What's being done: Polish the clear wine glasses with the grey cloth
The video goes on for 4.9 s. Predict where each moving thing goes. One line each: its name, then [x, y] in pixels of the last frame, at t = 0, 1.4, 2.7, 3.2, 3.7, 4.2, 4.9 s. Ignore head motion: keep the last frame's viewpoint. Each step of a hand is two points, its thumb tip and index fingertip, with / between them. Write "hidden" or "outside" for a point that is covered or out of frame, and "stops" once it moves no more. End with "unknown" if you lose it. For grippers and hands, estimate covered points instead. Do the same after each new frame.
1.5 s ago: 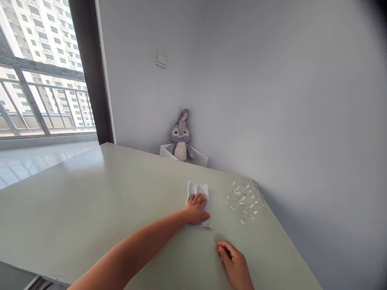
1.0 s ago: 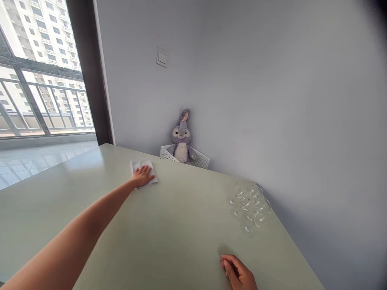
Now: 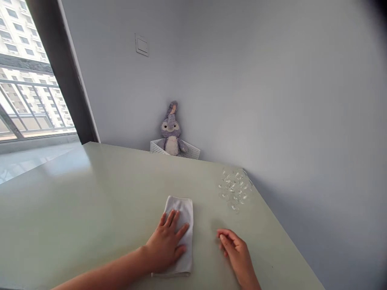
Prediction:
grey cloth: [177, 235] [165, 245] stops
clear wine glass: hidden [192, 187] [135, 162] stops
clear wine glass: [226, 183] hidden [175, 182] [146, 179] [129, 171] stops
clear wine glass: hidden hidden [223, 179] [224, 178] [215, 180] [179, 183] [139, 187]
left hand: [185, 250]/[188, 224] [192, 198]/[192, 194] [174, 194]/[175, 184] [148, 184]/[149, 183] [128, 180]/[125, 174] [172, 197]/[172, 187] [145, 193]/[145, 195]

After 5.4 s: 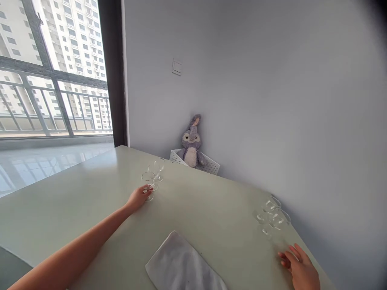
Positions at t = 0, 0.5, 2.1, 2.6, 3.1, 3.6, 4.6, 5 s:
grey cloth: [181, 265] [181, 265] hidden [198, 267] [194, 263] [191, 264] [183, 267] [192, 224]
clear wine glass: [273, 222] [265, 220] [168, 173] stops
clear wine glass: [268, 210] [268, 210] [268, 210] [267, 210] [209, 192] [166, 185] [164, 181] [164, 181]
left hand: [152, 191]/[152, 190] [143, 199]/[142, 196] unknown
right hand: [282, 249]/[290, 242] [259, 232]/[261, 227] [182, 193]/[182, 186] [258, 216]/[266, 219] [204, 195]/[204, 194] [161, 189]/[162, 188] [203, 275]/[192, 267] [187, 227]/[182, 213]

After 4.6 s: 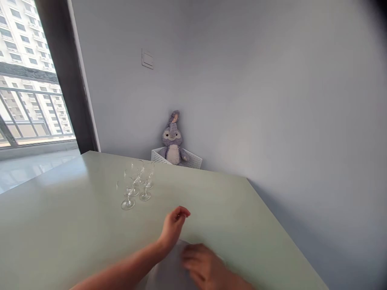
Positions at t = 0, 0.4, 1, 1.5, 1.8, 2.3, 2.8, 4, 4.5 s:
grey cloth: [172, 270] [179, 223] [245, 202] [242, 222] [201, 222] [191, 227] [192, 227] [194, 230] [197, 230]
left hand: [184, 216]/[188, 217] [155, 207]/[155, 202] [153, 206]/[150, 199] [154, 206]/[152, 199] [151, 207]/[150, 200] [153, 208]/[152, 201] [154, 207]/[154, 199] [149, 203]/[141, 194] [155, 191]/[146, 185]
right hand: [192, 271]/[181, 266] [173, 227]/[168, 215] [241, 198]/[241, 193] [234, 216]/[235, 208] [191, 217]/[193, 206] [183, 222]/[183, 211] [183, 223]/[183, 211] [183, 229]/[185, 214] [189, 223]/[186, 221]

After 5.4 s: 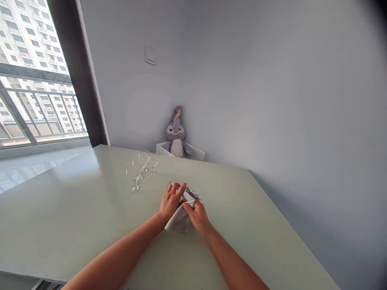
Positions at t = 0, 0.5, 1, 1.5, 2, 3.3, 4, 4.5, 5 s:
grey cloth: [183, 211] [192, 212] [192, 211] [194, 213] [193, 211] [208, 206] [200, 208] [196, 209] [200, 198]
clear wine glass: [180, 194] [186, 198] [186, 197] [188, 198] [188, 197] [198, 199] [202, 190] [189, 195] [190, 197]
left hand: [181, 196]/[185, 184] [190, 206]/[189, 193] [188, 205]/[189, 193] [190, 204]/[192, 193] [188, 203]/[190, 193] [193, 205]/[194, 196] [190, 197]/[192, 187] [191, 197]/[188, 187] [197, 205]/[189, 190]
right hand: [185, 203]/[182, 202] [193, 207]/[192, 209] [193, 206]/[193, 207] [195, 201]/[191, 205] [195, 201]/[191, 204] [211, 189]/[203, 199] [200, 194]/[196, 198] [193, 201]/[192, 204] [199, 199]/[195, 193]

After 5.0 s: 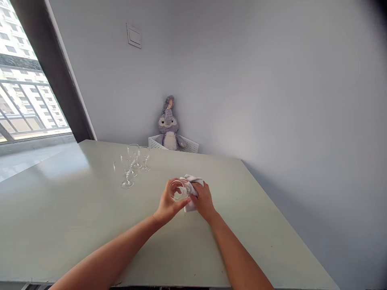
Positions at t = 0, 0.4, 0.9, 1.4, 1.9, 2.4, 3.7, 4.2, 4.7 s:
grey cloth: [192, 190] [187, 200] [192, 206] [190, 219] [190, 219] [192, 222] [188, 205] [200, 202] [181, 205]
clear wine glass: [145, 159] [145, 159] [145, 159] [145, 159] [145, 159] [145, 159] [145, 158] [174, 175] [177, 187]
clear wine glass: [181, 190] [176, 183] [166, 178] [177, 187] [182, 189] [217, 172] [231, 168] stops
left hand: [188, 197]/[181, 182] [181, 188]/[173, 177] [173, 181]/[164, 173] [182, 190]/[174, 178] [186, 194]/[180, 181] [189, 208]/[189, 193] [151, 158]/[145, 156] [175, 179]/[172, 169] [178, 192]/[177, 181]
right hand: [191, 191]/[188, 185] [188, 191]/[188, 191] [188, 195]/[190, 200] [186, 192]/[185, 185] [186, 195]/[184, 190] [214, 175]/[213, 175] [189, 195]/[191, 201] [206, 185]/[204, 189] [185, 199]/[180, 194]

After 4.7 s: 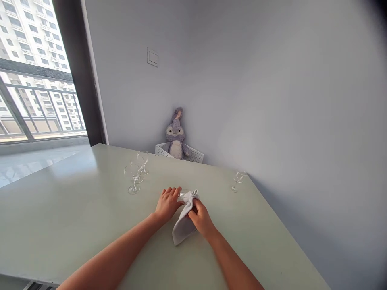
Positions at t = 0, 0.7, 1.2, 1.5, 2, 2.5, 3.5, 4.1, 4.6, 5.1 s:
grey cloth: [186, 215] [194, 213] [202, 219] [194, 214] [199, 209] [201, 214] [199, 204] [196, 203] [190, 203] hidden
clear wine glass: [183, 197] [188, 201] [189, 210] [188, 203] [193, 202] [192, 209] [205, 196] [188, 199] [182, 197] [179, 197]
left hand: [183, 201]/[182, 190] [187, 202]/[190, 195] [191, 208]/[188, 220] [190, 207]/[189, 203] [192, 207]/[193, 197] [191, 205]/[189, 216] [189, 201]/[190, 193] [188, 196]/[186, 193] [182, 190]/[177, 188] [188, 201]/[178, 187]
right hand: [190, 210]/[186, 204] [202, 199]/[194, 207] [200, 214]/[199, 219] [201, 198]/[195, 205] [205, 196]/[200, 205] [204, 216]/[202, 216] [201, 198]/[198, 203] [195, 208]/[190, 207] [188, 208]/[186, 198] unknown

